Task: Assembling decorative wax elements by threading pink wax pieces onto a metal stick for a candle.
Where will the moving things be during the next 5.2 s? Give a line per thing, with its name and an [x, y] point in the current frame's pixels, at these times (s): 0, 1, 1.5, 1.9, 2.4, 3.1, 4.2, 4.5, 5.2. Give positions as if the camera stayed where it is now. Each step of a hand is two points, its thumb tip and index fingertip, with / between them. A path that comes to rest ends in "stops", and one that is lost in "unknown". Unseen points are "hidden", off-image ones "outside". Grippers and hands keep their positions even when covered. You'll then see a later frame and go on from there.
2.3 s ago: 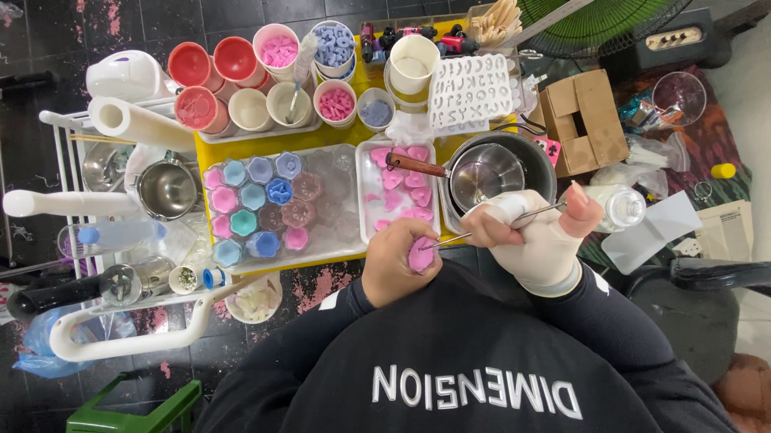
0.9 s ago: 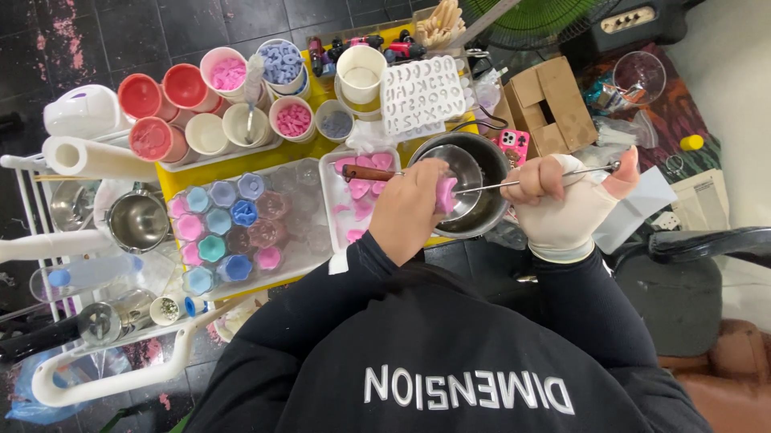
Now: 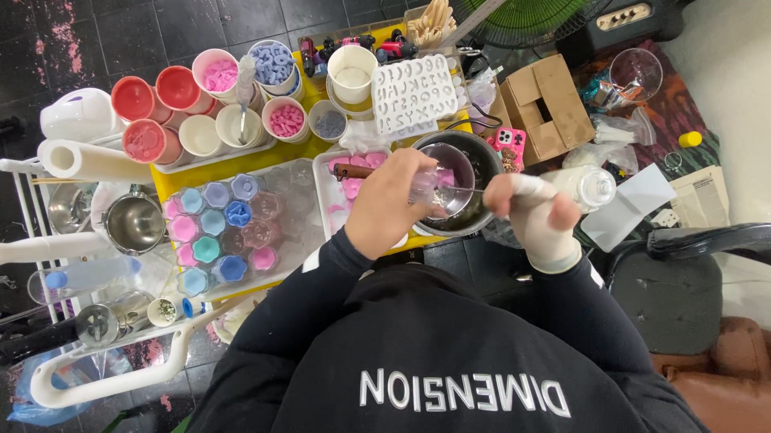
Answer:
long thin metal stick: [494, 191] [504, 196] [494, 192] [487, 179] [494, 185] [515, 189] [525, 185] [539, 209] [463, 276]
small faceted clear glass: [424, 189] [394, 214] [318, 261] [287, 269] hidden hidden hidden [298, 260] [298, 260]
small faceted clear glass: [263, 257] [263, 257] [263, 257] [263, 257] [263, 257] [266, 260] [293, 271] [365, 262] [393, 252]
left hand: [444, 214]/[430, 164] [425, 236]/[400, 190] [346, 265]/[312, 245] [313, 268]/[277, 258] [325, 264]/[286, 252] [279, 264]/[254, 265] [308, 285]/[280, 263] [386, 275]/[371, 242] [414, 256]/[394, 231]
right hand: [578, 196]/[505, 214] [502, 195]/[494, 194] [507, 188]/[494, 182] [496, 177]/[488, 174] [506, 186]/[493, 182] [550, 197]/[527, 187] [598, 189]/[546, 186] [699, 220]/[563, 242] [553, 316]/[488, 289]

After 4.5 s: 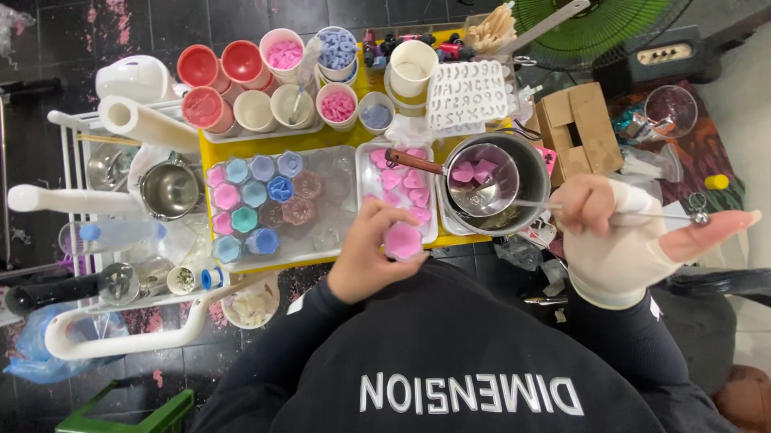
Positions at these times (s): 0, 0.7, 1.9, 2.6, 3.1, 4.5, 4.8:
long thin metal stick: [584, 209] [509, 260] [478, 240] [492, 231] [516, 199] [555, 184] [556, 183]
small faceted clear glass: [402, 241] [430, 236] [416, 245] [426, 247] [444, 238] [483, 190] [486, 191]
left hand: [419, 257]/[411, 222] [448, 244]/[434, 216] [437, 245]/[415, 221] [446, 247]/[428, 226] [459, 246]/[447, 215] [486, 208]/[481, 179] [485, 198]/[482, 181]
right hand: [752, 233]/[604, 245] [608, 300]/[527, 279] [544, 230]/[454, 244] [577, 200]/[520, 241] [615, 145]/[551, 216] [657, 169]/[577, 207] [648, 162]/[575, 204]

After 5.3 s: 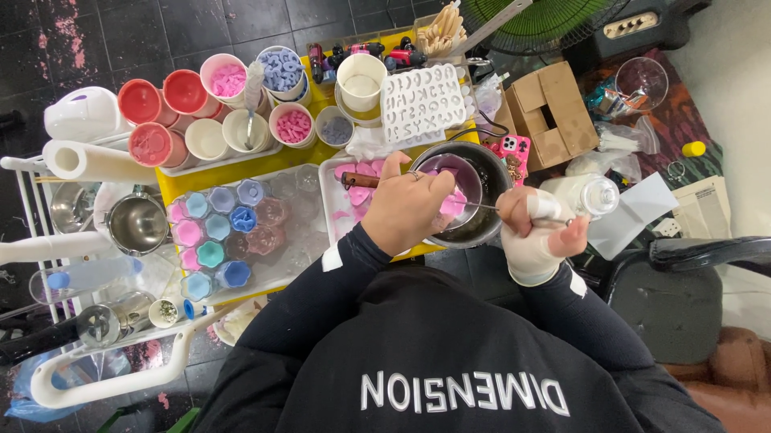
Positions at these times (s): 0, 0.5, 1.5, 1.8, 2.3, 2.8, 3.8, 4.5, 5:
long thin metal stick: [506, 210] [506, 225] [531, 200] [524, 216] [511, 237] [522, 212] [491, 226] [485, 219] [489, 217]
small faceted clear glass: [448, 202] [450, 200] [454, 196] [455, 199] [454, 195] [426, 206] [425, 231] [413, 237] [396, 242]
left hand: [450, 215]/[441, 192] [453, 216]/[449, 188] [459, 210]/[460, 190] [455, 214]/[457, 188] [455, 208]/[454, 185] [459, 232]/[434, 185] [448, 267]/[432, 229] [438, 268]/[420, 232] [417, 258]/[407, 226]
right hand: [589, 224]/[531, 234] [578, 258]/[523, 251] [640, 201]/[563, 230] [622, 235]/[546, 246] [588, 282]/[527, 262] [628, 240]/[551, 244] [586, 260]/[523, 248] [548, 236]/[520, 236] [560, 230]/[511, 237]

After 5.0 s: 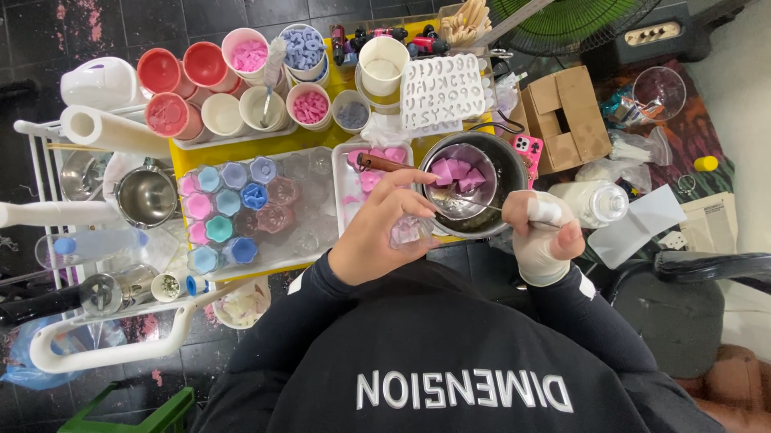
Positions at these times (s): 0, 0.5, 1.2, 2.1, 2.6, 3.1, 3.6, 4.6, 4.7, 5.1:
long thin metal stick: [506, 212] [514, 202] [520, 190] [537, 191] [542, 205] [545, 206] [536, 202] [530, 200] [544, 204] [540, 236]
small faceted clear glass: [410, 231] [319, 248] [301, 245] stops
small faceted clear glass: [199, 204] [199, 204] [199, 204] [199, 204] [210, 205] [207, 210] [201, 206] [368, 194] [378, 195] [425, 203]
left hand: [432, 247]/[425, 213] [343, 251]/[322, 225] [317, 255]/[291, 230] [183, 237]/[165, 222] [220, 212]/[196, 198] [221, 215]/[198, 202] [216, 211]/[189, 199] [338, 174]/[369, 153] [385, 194]/[383, 146] [437, 212]/[438, 165]
right hand: [580, 227]/[525, 234] [591, 211]/[532, 224] [602, 197]/[539, 216] [619, 207]/[552, 215] [632, 232]/[564, 230] [630, 230]/[562, 231] [625, 222]/[558, 228] [620, 254]/[544, 224] [646, 262]/[558, 231] [705, 295]/[574, 275]

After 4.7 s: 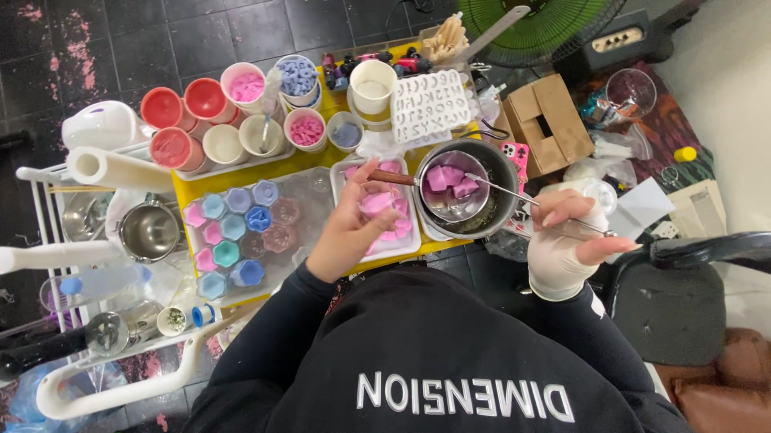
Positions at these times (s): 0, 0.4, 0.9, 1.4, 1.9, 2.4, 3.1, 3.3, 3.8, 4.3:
long thin metal stick: [537, 204] [537, 236] [499, 250] [473, 258] [477, 236] [493, 226] [512, 204] [522, 195] [525, 192] [546, 207]
small faceted clear glass: [377, 209] [424, 213] [428, 226] [418, 244] [418, 237] [424, 231] [434, 206] [444, 196] [440, 189] [440, 200]
left hand: [384, 208]/[378, 162] [436, 221]/[433, 176] [439, 234]/[440, 207] [433, 250]/[429, 225] [432, 242]/[428, 219] [439, 236]/[433, 214] [442, 209]/[441, 186] [448, 201]/[441, 172] [444, 206]/[441, 168] [464, 217]/[452, 171]
right hand: [640, 252]/[554, 230] [698, 278]/[572, 271] [602, 283]/[510, 283] [530, 277]/[485, 289] [559, 232]/[504, 255] [584, 211]/[533, 242] [610, 188]/[549, 223] [618, 180]/[560, 209] [618, 179]/[560, 205] [692, 210]/[597, 228]

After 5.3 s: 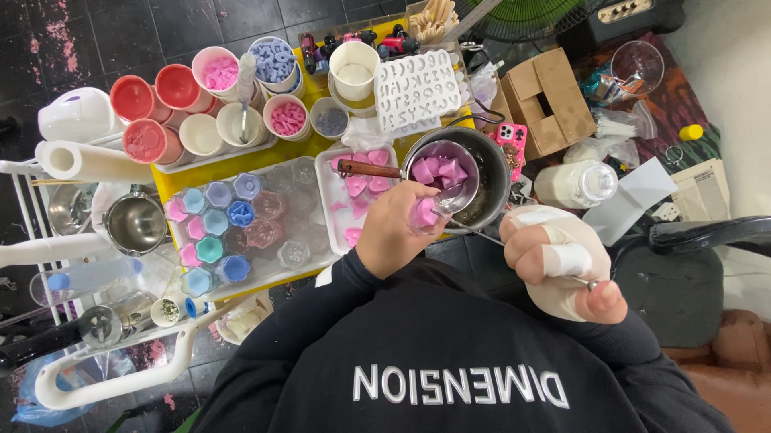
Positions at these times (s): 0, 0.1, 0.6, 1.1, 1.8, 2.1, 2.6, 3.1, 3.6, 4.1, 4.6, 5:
long thin metal stick: [508, 247] [511, 247] [518, 252] [514, 256] [508, 224] [515, 204] [535, 177] [532, 193] [497, 215] [498, 214] [524, 209] [575, 203]
small faceted clear glass: [425, 214] [425, 217] [427, 220] [425, 223] [429, 230] [433, 221] [442, 196] [414, 186] [419, 191] [433, 198] [438, 198] [433, 188]
left hand: [444, 219]/[431, 190] [441, 222]/[432, 195] [439, 223]/[434, 198] [439, 228]/[431, 202] [443, 233]/[432, 207] [443, 228]/[439, 198] [442, 204]/[448, 172] [433, 186]/[418, 162] [438, 207]/[424, 163] [450, 204]/[443, 169] [447, 200]/[450, 182] [445, 201]/[440, 163]
right hand: [614, 285]/[534, 282] [615, 283]/[536, 280] [632, 295]/[540, 278] [611, 300]/[535, 288] [613, 221]/[545, 249] [621, 175]/[559, 223] [647, 148]/[576, 190] [642, 215]/[562, 226] [512, 236]/[503, 243] [540, 235]/[508, 238] [592, 225]/[545, 232] [718, 245]/[624, 232]

